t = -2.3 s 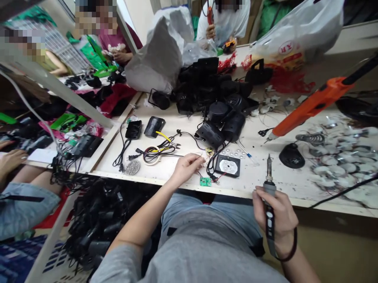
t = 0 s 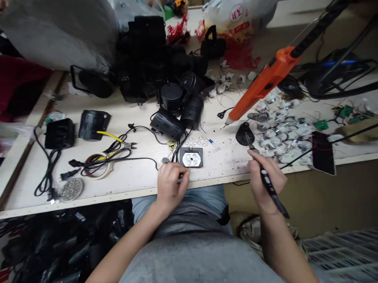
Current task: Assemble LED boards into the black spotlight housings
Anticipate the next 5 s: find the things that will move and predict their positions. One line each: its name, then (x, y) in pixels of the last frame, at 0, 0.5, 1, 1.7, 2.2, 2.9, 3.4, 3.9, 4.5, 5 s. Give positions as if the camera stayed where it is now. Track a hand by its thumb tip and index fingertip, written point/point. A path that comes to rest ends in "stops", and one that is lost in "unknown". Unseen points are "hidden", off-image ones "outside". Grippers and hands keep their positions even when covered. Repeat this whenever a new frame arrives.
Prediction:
soldering iron: (266, 178) (274, 170) (277, 171) (275, 171) (280, 169) (230, 211) (224, 210) (223, 209) (234, 212) (230, 205)
right hand: (249, 163)/(245, 154) (255, 155)/(252, 151) (255, 155)/(254, 151) (257, 155)/(253, 151) (260, 151)/(263, 148) (215, 188)/(211, 187) (211, 188)/(207, 186) (212, 188)/(207, 187) (221, 190)/(217, 187) (216, 187)/(211, 184)

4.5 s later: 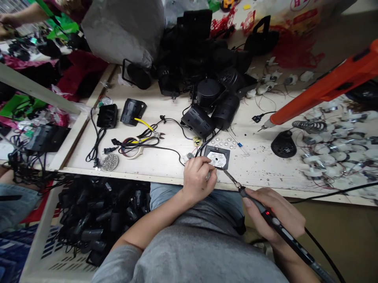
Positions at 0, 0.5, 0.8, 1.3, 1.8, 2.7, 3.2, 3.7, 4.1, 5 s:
soldering iron: (273, 221) (267, 213) (266, 212) (262, 208) (268, 212) (343, 152) (341, 149) stops
white LED board: (217, 160) (217, 160) (217, 160) (217, 160) (217, 160) (217, 160) (212, 160) (209, 154) (217, 161) (216, 157)
left hand: (213, 168)/(213, 170) (212, 167)/(213, 170) (212, 166)/(213, 169) (213, 167)/(213, 169) (213, 167)/(213, 170) (191, 157)/(192, 157) (191, 162)/(196, 156) (202, 164)/(204, 158) (208, 165)/(218, 158) (210, 165)/(211, 157)
right hand: (246, 196)/(244, 191) (241, 191)/(238, 187) (240, 190)/(238, 187) (239, 188)/(235, 185) (243, 190)/(239, 186) (290, 144)/(310, 146) (212, 166)/(206, 155) (217, 160)/(214, 152) (218, 166)/(218, 157) (222, 165)/(222, 161)

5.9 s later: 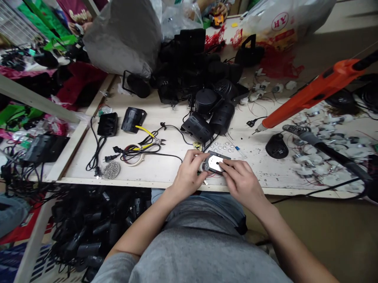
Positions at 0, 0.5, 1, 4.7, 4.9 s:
orange electric screwdriver: (310, 94) (310, 94) (310, 94) hidden (320, 171)
small round metal motor: (205, 166) (213, 161) (214, 160) (217, 162) (217, 162)
left hand: (209, 169)/(210, 156) (213, 165)/(216, 153) (213, 168)/(219, 152) (218, 182)/(214, 191) (230, 189)/(218, 188)
right hand: (226, 171)/(217, 163) (225, 160)/(223, 158) (217, 160)/(216, 160) unknown

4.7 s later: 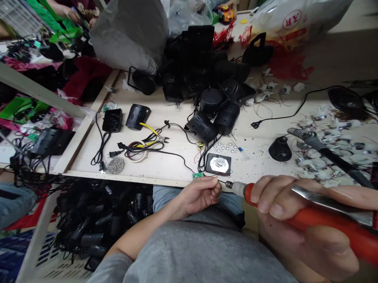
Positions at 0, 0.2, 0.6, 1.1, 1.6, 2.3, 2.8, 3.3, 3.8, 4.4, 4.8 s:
orange electric screwdriver: hidden (328, 180) (311, 144) (301, 156) (286, 145) (308, 159) (295, 167) (281, 175) (259, 145) (242, 144) (310, 152)
left hand: (221, 182)/(216, 191) (232, 190)/(220, 188) (220, 167)/(218, 171) (222, 167)/(219, 171) (223, 167)/(219, 172) (219, 164)/(217, 166) (222, 168)/(218, 177) (225, 175)/(220, 182) (222, 170)/(220, 157) (221, 168)/(220, 159) (223, 168)/(223, 156)

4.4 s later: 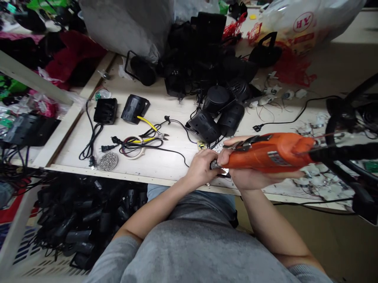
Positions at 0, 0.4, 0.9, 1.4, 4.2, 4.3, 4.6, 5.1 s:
orange electric screwdriver: (266, 154) (331, 167) (320, 171) (289, 171) (318, 173) (315, 171) (308, 169) (292, 158)
small round metal motor: (215, 164) (222, 164) (223, 164) (225, 164) (223, 164) stops
right hand: (310, 178)/(228, 145) outside/(275, 147) (371, 201)/(266, 153) (331, 202)/(251, 159) (351, 205)/(266, 152) (348, 202)/(264, 152) (337, 192)/(260, 150) (338, 181)/(252, 148)

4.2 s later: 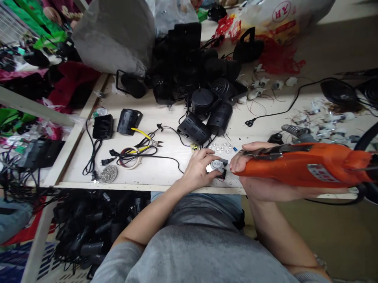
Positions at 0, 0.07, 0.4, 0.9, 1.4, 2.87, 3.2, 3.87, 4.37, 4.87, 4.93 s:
orange electric screwdriver: (298, 164) (294, 163) (284, 161) (267, 152) (273, 155) (232, 140) (223, 136) (294, 145) (302, 157) (337, 186) (343, 191)
left hand: (220, 171)/(220, 160) (221, 172)/(220, 160) (221, 172)/(220, 160) (221, 171)/(220, 161) (221, 168)/(218, 161) (217, 169)/(214, 159) (219, 168)/(215, 158) (223, 174)/(217, 159) (215, 170)/(216, 155) (223, 172)/(221, 173) (223, 172)/(222, 171)
right hand: (333, 194)/(249, 148) (329, 192)/(246, 148) (313, 182)/(240, 147) (310, 172)/(232, 147) (320, 177)/(242, 146) (259, 145)/(204, 139) (256, 135)/(201, 146) (365, 163)/(247, 141) (369, 183)/(248, 148) unknown

